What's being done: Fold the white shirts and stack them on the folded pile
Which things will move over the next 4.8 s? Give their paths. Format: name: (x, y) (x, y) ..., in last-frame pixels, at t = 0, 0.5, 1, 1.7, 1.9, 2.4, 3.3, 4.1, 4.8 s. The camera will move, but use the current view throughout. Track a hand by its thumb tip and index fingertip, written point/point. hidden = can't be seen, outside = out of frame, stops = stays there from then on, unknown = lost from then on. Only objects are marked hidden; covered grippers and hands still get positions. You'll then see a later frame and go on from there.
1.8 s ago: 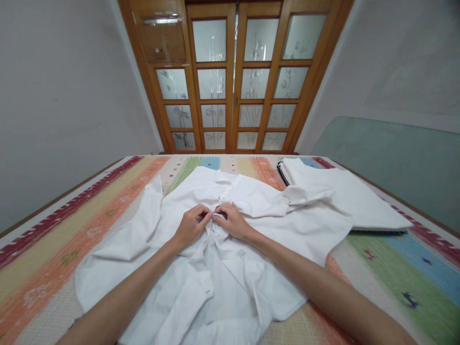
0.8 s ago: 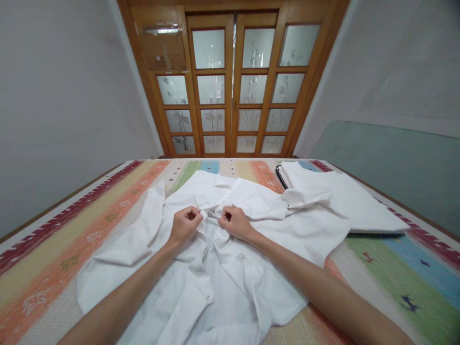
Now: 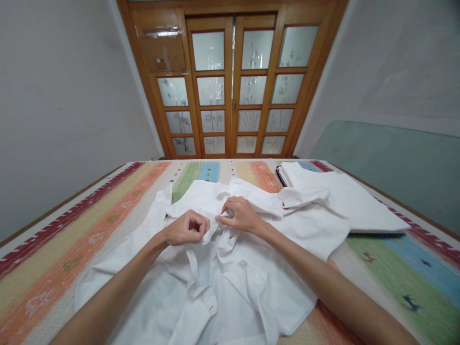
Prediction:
left hand: (205, 241)/(196, 244) (215, 222)/(210, 229) (215, 219)/(211, 226) (210, 214)/(208, 222) (210, 215)/(207, 223) (209, 215)/(206, 224) (207, 215)/(205, 224) (197, 210)/(195, 217) (215, 219)/(212, 221)
right hand: (217, 219)/(223, 216) (219, 223)/(223, 224) (216, 221)/(219, 223) (212, 220)/(213, 220) (213, 221)/(213, 222) (212, 224)/(212, 225) (212, 222)/(211, 223) (226, 209)/(225, 206) (217, 215)/(213, 217)

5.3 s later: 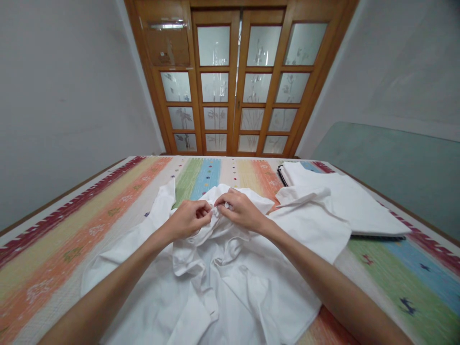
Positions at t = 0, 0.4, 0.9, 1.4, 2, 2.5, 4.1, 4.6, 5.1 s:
white button-up shirt: (216, 260) (216, 259) (215, 259) (214, 261) (213, 261) (212, 263) (193, 256) (157, 245) (117, 208)
left hand: (214, 216)/(211, 220) (214, 208)/(214, 212) (214, 206)/(211, 213) (210, 204)/(206, 211) (213, 207)/(209, 215) (209, 209)/(205, 217) (181, 309)/(181, 244) (163, 242)/(170, 224) (154, 196)/(153, 198)
right hand: (220, 209)/(215, 210) (215, 212)/(216, 209) (213, 212)/(215, 210) (210, 209)/(213, 206) (213, 213)/(212, 211) (215, 219)/(213, 221) unknown

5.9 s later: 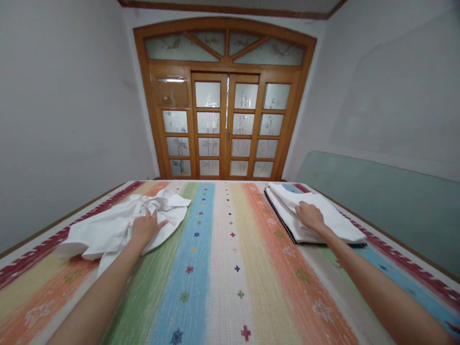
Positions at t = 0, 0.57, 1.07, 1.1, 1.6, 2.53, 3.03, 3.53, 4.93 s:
white button-up shirt: (310, 214) (271, 220) (250, 262) (249, 262) (249, 256) (233, 217) (240, 256) (242, 272) (224, 229)
left hand: (165, 220)/(155, 213) (164, 223)/(163, 213) (205, 234)/(205, 228) (206, 233)/(206, 225) (217, 219)/(215, 222) (224, 207)/(228, 201) (156, 210)/(160, 197) (191, 206)/(198, 196) (195, 224)/(198, 207)
right hand: (299, 208)/(300, 210) (292, 188)/(281, 187) (236, 237)/(235, 238) (230, 241)/(231, 240) (208, 258)/(211, 259) (251, 196)/(255, 207) (296, 248)/(308, 257) (222, 221)/(217, 204) (245, 225)/(241, 224)

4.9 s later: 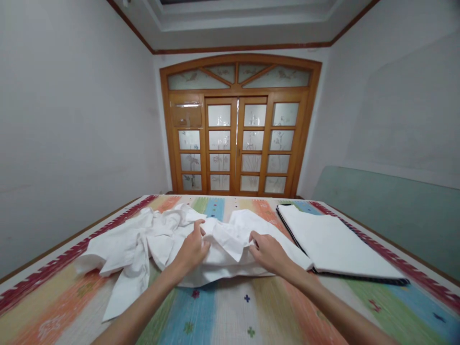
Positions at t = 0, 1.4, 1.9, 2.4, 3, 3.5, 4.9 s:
white button-up shirt: (231, 249) (236, 246) (235, 246) (235, 245) (235, 245) (236, 245) (242, 286)
left hand: (204, 241)/(207, 223) (235, 258)/(236, 262) (237, 263)/(237, 265) (234, 261)/(234, 262) (235, 264)/(236, 265) (239, 265)/(240, 268) (210, 214)/(206, 217)
right hand: (255, 246)/(251, 244) (238, 264)/(243, 266) (243, 265)/(242, 270) (241, 263)/(239, 264) (241, 262)/(240, 268) (244, 259)/(244, 269) (263, 204)/(265, 202)

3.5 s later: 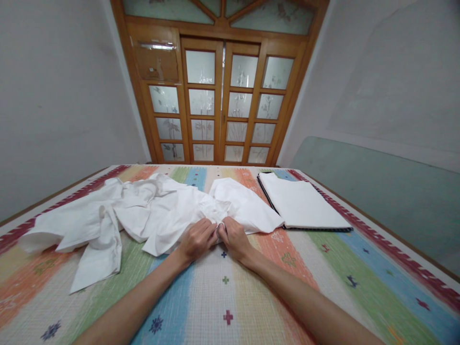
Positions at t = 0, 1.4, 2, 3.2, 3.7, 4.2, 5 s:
white button-up shirt: (213, 212) (217, 249) (212, 263) (213, 263) (212, 264) (213, 265) (217, 250)
left hand: (216, 230)/(217, 232) (184, 183)/(179, 186) (208, 199)/(212, 191) (212, 214)/(213, 211) (212, 215)/(212, 211) (209, 214)/(210, 219) (174, 183)/(174, 188)
right hand: (222, 224)/(221, 232) (243, 170)/(245, 169) (214, 201)/(204, 190) (214, 216)/(217, 215) (215, 217)/(218, 217) (217, 216)/(215, 218) (257, 174)/(260, 181)

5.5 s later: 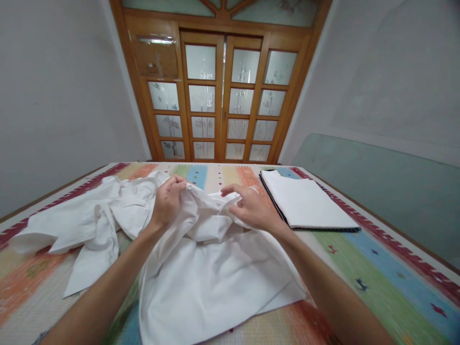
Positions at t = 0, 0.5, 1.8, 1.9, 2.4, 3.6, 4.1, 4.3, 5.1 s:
left hand: (185, 185)/(186, 191) (197, 199)/(208, 190) (217, 206)/(210, 220) (217, 206)/(210, 220) (218, 206)/(214, 217) (215, 208)/(217, 211) (213, 208)/(218, 209) stops
right hand: (234, 207)/(222, 197) (226, 206)/(218, 208) (223, 204)/(218, 202) (224, 203)/(218, 201) (224, 207)/(218, 204) (222, 209)/(215, 202) (225, 209)/(217, 205) (224, 210)/(219, 210) (222, 207)/(221, 213)

